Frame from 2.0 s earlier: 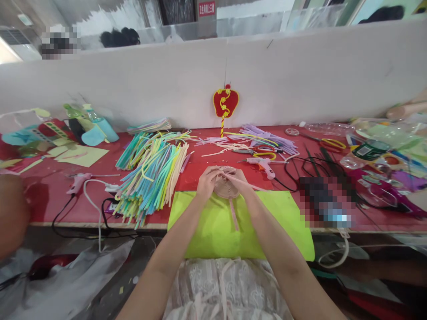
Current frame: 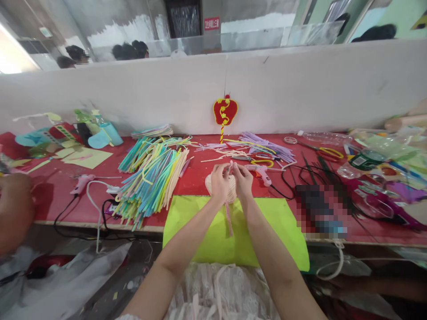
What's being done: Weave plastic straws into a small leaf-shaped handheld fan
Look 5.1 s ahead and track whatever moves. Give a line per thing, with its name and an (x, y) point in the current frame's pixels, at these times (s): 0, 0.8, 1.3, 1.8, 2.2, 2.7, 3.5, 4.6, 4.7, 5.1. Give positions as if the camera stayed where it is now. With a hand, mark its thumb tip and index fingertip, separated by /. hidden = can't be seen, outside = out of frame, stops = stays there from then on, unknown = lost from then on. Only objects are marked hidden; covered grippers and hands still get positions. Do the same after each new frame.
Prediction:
pink pipe cleaner: (227, 171) (208, 178) stops
left hand: (227, 172)/(231, 166) (221, 175)/(222, 171) (220, 177)/(221, 172) (220, 178)/(222, 175) (219, 178)/(221, 175) (219, 177)/(221, 174) (219, 177)/(220, 169) (218, 177)/(221, 171) (218, 177)/(221, 172) (221, 179)/(224, 174)
right hand: (236, 167)/(232, 165) (225, 172)/(223, 173) (224, 173)/(223, 175) (223, 174)/(222, 177) (223, 174)/(222, 177) (225, 171)/(221, 175) (222, 176)/(220, 173) (225, 173)/(226, 173) stops

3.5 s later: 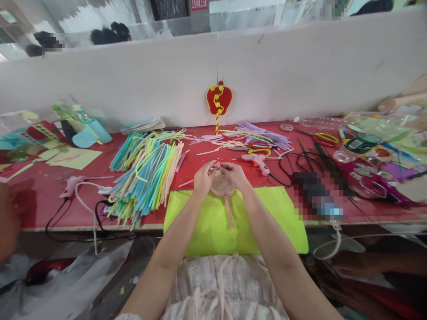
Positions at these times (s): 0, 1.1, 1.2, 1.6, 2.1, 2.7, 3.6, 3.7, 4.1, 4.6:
pink pipe cleaner: (204, 174) (204, 174) (203, 174) (204, 173) (204, 175) (201, 172) (203, 158) stops
left hand: (217, 169)/(217, 161) (215, 169)/(218, 164) (216, 169)/(219, 165) (219, 171)/(222, 167) (220, 173)/(220, 163) (215, 169)/(217, 164) (208, 164)/(207, 161) (210, 164)/(209, 162) stops

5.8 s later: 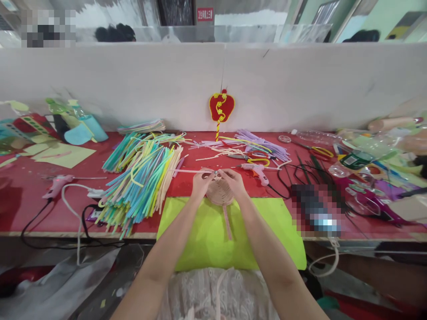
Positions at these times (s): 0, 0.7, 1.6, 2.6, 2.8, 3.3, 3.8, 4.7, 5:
pink pipe cleaner: (198, 172) (205, 189) (198, 181) (202, 184) (203, 167) (202, 166) (202, 167) (204, 157) (223, 160)

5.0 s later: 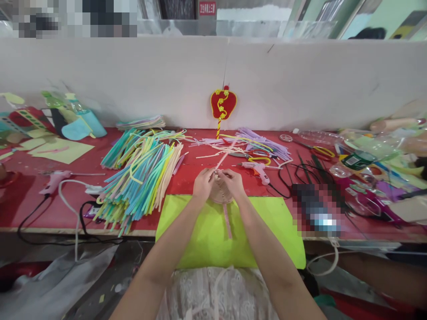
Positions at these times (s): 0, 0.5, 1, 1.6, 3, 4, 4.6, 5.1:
pink pipe cleaner: (224, 157) (231, 167) (223, 156) (234, 176) (211, 184) stops

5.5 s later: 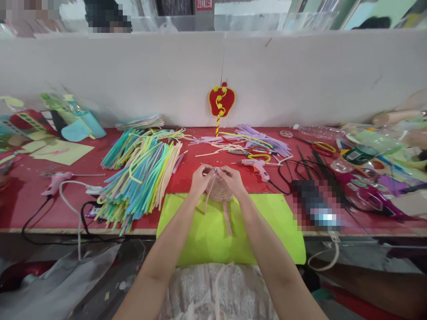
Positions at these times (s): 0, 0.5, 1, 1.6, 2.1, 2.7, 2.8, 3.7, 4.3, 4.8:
pink pipe cleaner: (210, 188) (215, 189) (222, 190) (226, 187) (226, 188) (227, 191) (223, 190) (220, 181) (204, 178) (206, 178)
left hand: (215, 171)/(213, 171) (216, 172)/(216, 173) (217, 174)/(218, 175) (216, 171)/(216, 173) (215, 173)/(217, 174) (216, 171)/(216, 174) (217, 172)/(216, 173) (220, 174)/(222, 168) (219, 171)/(223, 159) (221, 171)/(221, 165)
right hand: (218, 171)/(215, 172) (219, 172)/(216, 173) (219, 173)/(217, 176) (220, 169)/(217, 172) (220, 169)/(218, 172) (220, 169)/(218, 172) (220, 170)/(217, 172) (224, 166)/(221, 168) (228, 161)/(225, 164) (224, 165)/(222, 168)

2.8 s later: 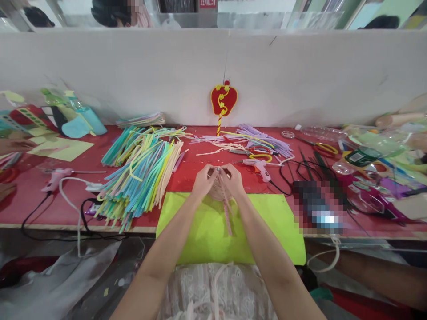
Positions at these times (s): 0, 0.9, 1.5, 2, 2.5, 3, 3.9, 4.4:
pink pipe cleaner: (223, 189) (221, 181) (204, 177) (207, 177) (206, 177) (205, 176) (207, 176) (204, 172)
left hand: (218, 170)/(217, 172) (221, 173)/(223, 167) (220, 170)/(224, 158) (222, 170)/(222, 164) stops
right hand: (221, 169)/(218, 171) (225, 165)/(222, 167) (230, 160)/(226, 163) (226, 164)/(223, 168) stops

